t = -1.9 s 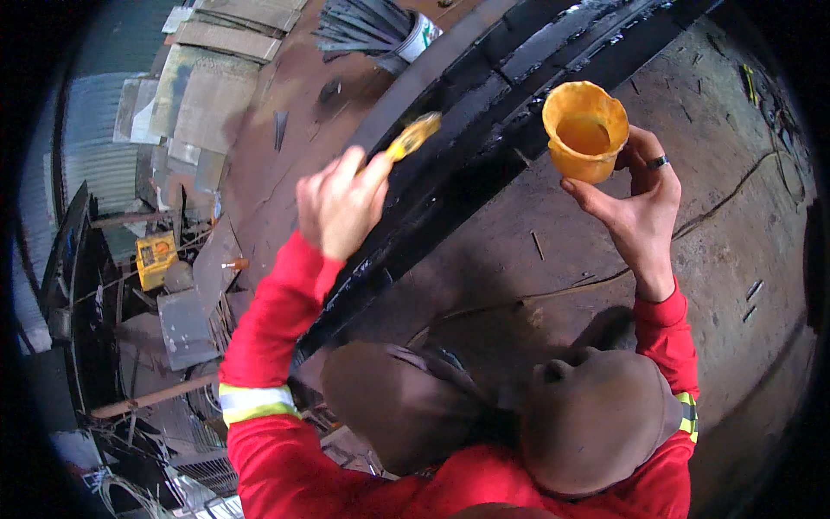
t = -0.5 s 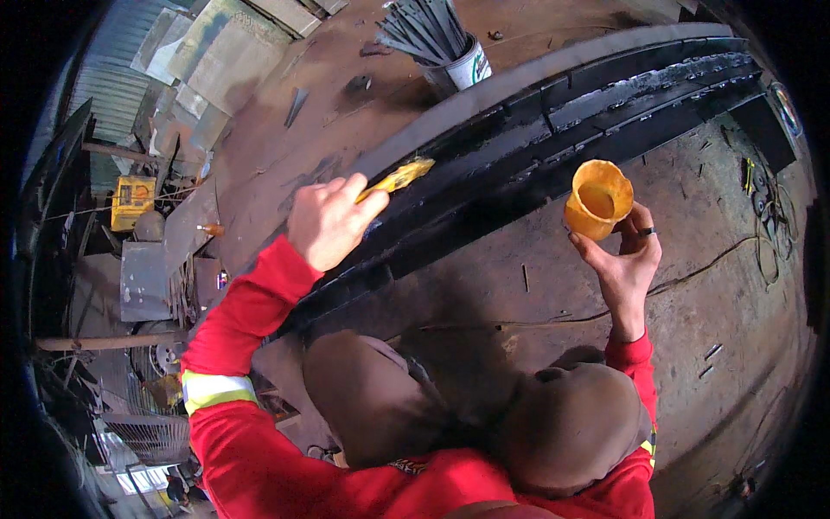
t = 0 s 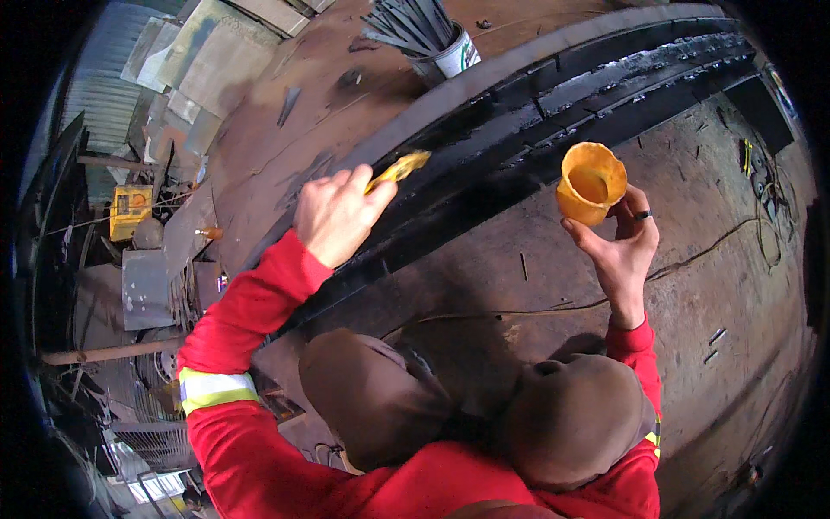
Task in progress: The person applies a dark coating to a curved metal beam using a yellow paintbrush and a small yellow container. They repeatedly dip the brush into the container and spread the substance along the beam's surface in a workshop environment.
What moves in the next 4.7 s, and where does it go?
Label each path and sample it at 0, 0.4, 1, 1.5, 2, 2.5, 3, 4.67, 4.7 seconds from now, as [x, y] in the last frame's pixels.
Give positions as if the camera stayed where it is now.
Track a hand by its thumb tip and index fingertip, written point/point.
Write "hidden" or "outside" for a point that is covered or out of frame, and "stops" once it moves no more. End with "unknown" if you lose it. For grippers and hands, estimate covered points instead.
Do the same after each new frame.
yellow paintbrush: [394, 171] [440, 134] [486, 122] [484, 92] [497, 104] [483, 91] [418, 138] [356, 191] [352, 194]
small yellow container: [590, 184] [597, 181] [605, 178] [602, 182] [603, 183] [599, 185] [598, 187] [608, 100] [607, 106]
left hand: [373, 199]/[378, 193] [421, 157]/[429, 146] [459, 136]/[453, 125] [464, 103]/[449, 100] [476, 114]/[459, 109] [461, 101]/[442, 99] [397, 148]/[381, 146] [347, 203]/[332, 209] [342, 207]/[328, 213]
right hand: [568, 220]/[602, 180] [575, 220]/[610, 180] [586, 215]/[618, 179] [584, 219]/[615, 183] [583, 220]/[615, 184] [576, 221]/[609, 185] [575, 224]/[608, 186] [603, 141]/[617, 102] [602, 146]/[616, 107]

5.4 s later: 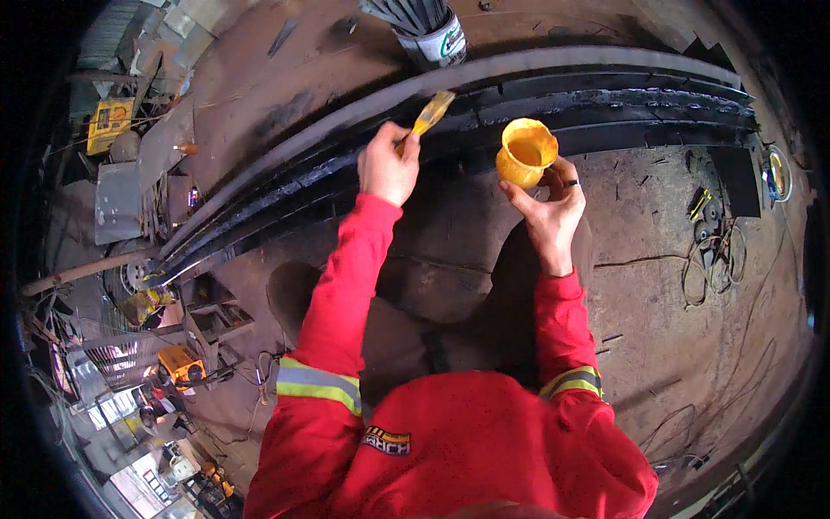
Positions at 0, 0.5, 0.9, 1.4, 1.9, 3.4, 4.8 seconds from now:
yellow paintbrush: [427, 119] [444, 130] [414, 140] [292, 178] [288, 191] [364, 192] [325, 165]
small yellow container: [527, 152] [519, 156] [516, 162] [478, 163] [447, 169] [421, 185] [430, 157]
left hand: [412, 136]/[403, 136] [439, 143]/[429, 148] [409, 162]/[399, 161] [297, 199]/[290, 197] [290, 217]/[284, 209] [343, 209]/[336, 198] [288, 191]/[287, 184]
right hand: [503, 182]/[533, 154] [499, 185]/[528, 158] [490, 190]/[524, 161] [457, 196]/[490, 161] [431, 201]/[458, 165] [432, 207]/[438, 167] [438, 189]/[457, 149]

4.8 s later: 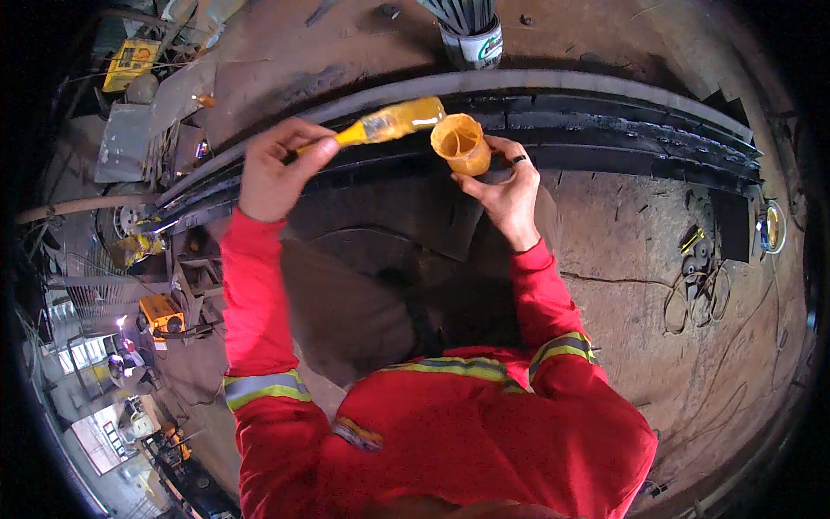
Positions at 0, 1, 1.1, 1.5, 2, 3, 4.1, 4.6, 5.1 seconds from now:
yellow paintbrush: [370, 128] [291, 105] [304, 115] [317, 126] [334, 125] [303, 131] [288, 129] [304, 118] [314, 115]
small yellow container: [460, 144] [499, 109] [511, 105] [484, 62] [443, 41] [457, 43] [444, 58] stops
left hand: [329, 145]/[328, 139] [257, 127]/[259, 115] [281, 127]/[282, 117] [306, 131]/[301, 121] [324, 131]/[323, 122] [290, 135]/[290, 128] [271, 135]/[277, 124] [289, 124]/[293, 115] [296, 121]/[298, 111]
right hand: [462, 174]/[486, 141] [478, 140]/[511, 110] [487, 134]/[522, 105] [437, 95]/[499, 63] [399, 76]/[455, 43] [412, 68]/[471, 49] [399, 83]/[461, 60] [405, 81]/[462, 59] [406, 76]/[458, 59]

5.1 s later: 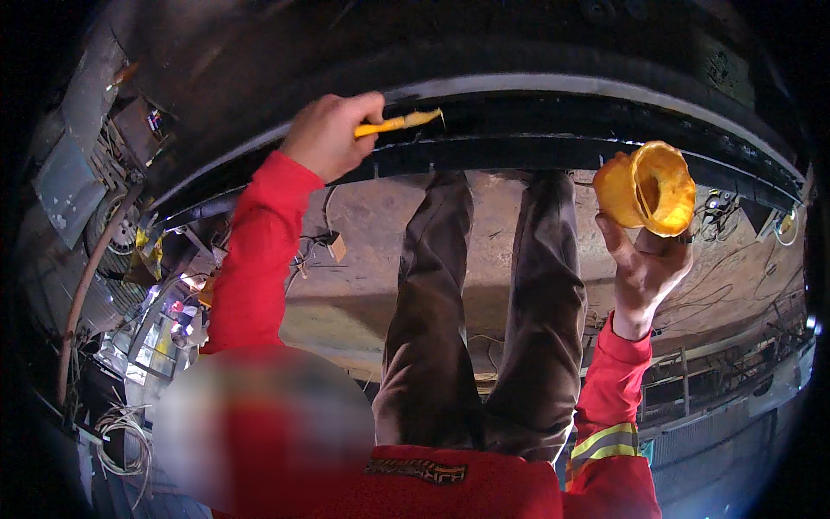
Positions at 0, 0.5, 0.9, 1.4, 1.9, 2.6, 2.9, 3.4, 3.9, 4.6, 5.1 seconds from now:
yellow paintbrush: [396, 123] [444, 122] [451, 126] [454, 127] [499, 119] [429, 129] [541, 126] [544, 133] [552, 121] [576, 134] [592, 126]
small yellow container: [645, 188] [655, 193] [670, 201] [693, 208] [712, 206] [735, 201] [740, 206] [747, 218] [746, 226] [748, 226] [740, 235]
left hand: [367, 136]/[366, 123] [426, 128]/[427, 114] [433, 130]/[443, 115] [435, 126]/[452, 115] [479, 118]/[491, 108] [415, 131]/[400, 133] [530, 126]/[512, 124] [523, 138]/[531, 126] [534, 131]/[533, 118] [557, 132]/[569, 125] [574, 118]/[580, 107]
right hand: [605, 221]/[653, 183] [610, 221]/[662, 189] [628, 225]/[676, 201] [656, 230]/[699, 207] [680, 229]/[717, 207] [712, 224]/[739, 205] [717, 231]/[743, 207] [727, 242]/[750, 213] [721, 247]/[750, 222] [726, 248]/[752, 222] [720, 257]/[742, 232]

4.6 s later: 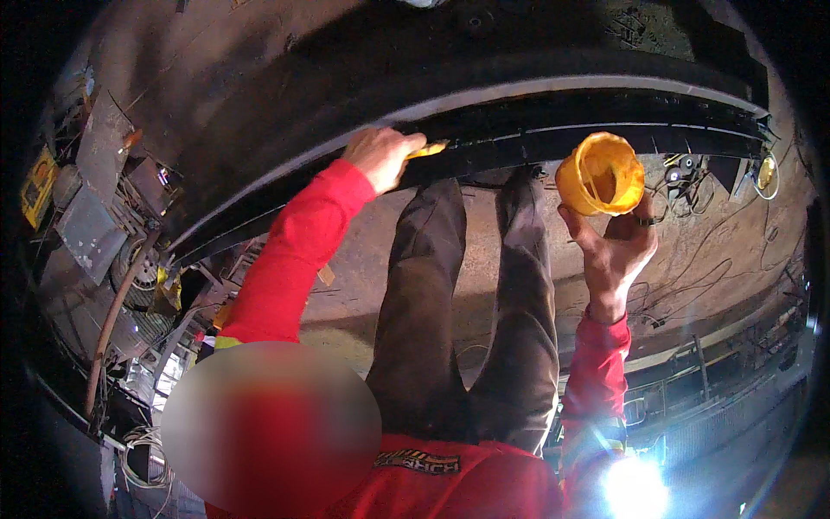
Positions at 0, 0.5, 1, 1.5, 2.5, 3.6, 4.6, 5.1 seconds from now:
yellow paintbrush: [420, 152] [424, 143] [438, 144] [407, 159] [352, 193] [561, 217] [517, 207] [488, 187]
small yellow container: [600, 175] [608, 189] [604, 179] [605, 175] [603, 184] [555, 190] [560, 180] [587, 156]
left hand: [402, 156]/[411, 147] [405, 142]/[407, 132] [424, 156]/[418, 146] [383, 169]/[393, 157] [349, 212]/[339, 213] [525, 220]/[537, 202] [508, 216]/[500, 199] [409, 212]/[406, 208]
right hand: [564, 207]/[612, 169] [575, 220]/[617, 186] [571, 213]/[613, 177] [571, 209]/[613, 174] [570, 219]/[611, 181] [559, 216]/[592, 167] [569, 208]/[611, 165] [576, 198]/[627, 154]

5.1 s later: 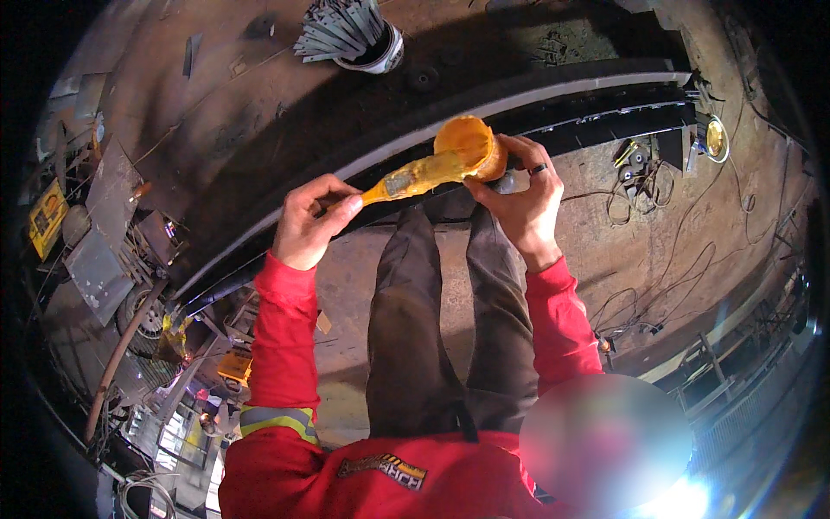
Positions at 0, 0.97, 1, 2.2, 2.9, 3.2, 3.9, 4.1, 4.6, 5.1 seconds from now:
yellow paintbrush: [405, 182] [382, 178] [386, 176] [405, 170] [406, 167] [407, 174] [397, 176] [396, 180] [398, 178] [412, 148]
small yellow container: [471, 148] [540, 157] [539, 158] [528, 156] [535, 168] [533, 169] [531, 170] [535, 173] [564, 173] [577, 214]
left hand: [355, 202]/[355, 203] [369, 188]/[365, 181] [374, 185]/[369, 179] [392, 175]/[389, 167] [396, 172]/[390, 171] [384, 181]/[380, 184] [384, 184]/[377, 186] [378, 190]/[374, 193] [382, 196]/[378, 196] [399, 157]/[395, 151]
right hand: [474, 180]/[499, 137] [519, 185]/[547, 159] [519, 186]/[548, 160] [511, 180]/[536, 154] [518, 194]/[542, 165] [516, 193]/[540, 166] [515, 197]/[538, 170] [520, 201]/[541, 171] [548, 202]/[569, 172] [558, 236]/[582, 210]

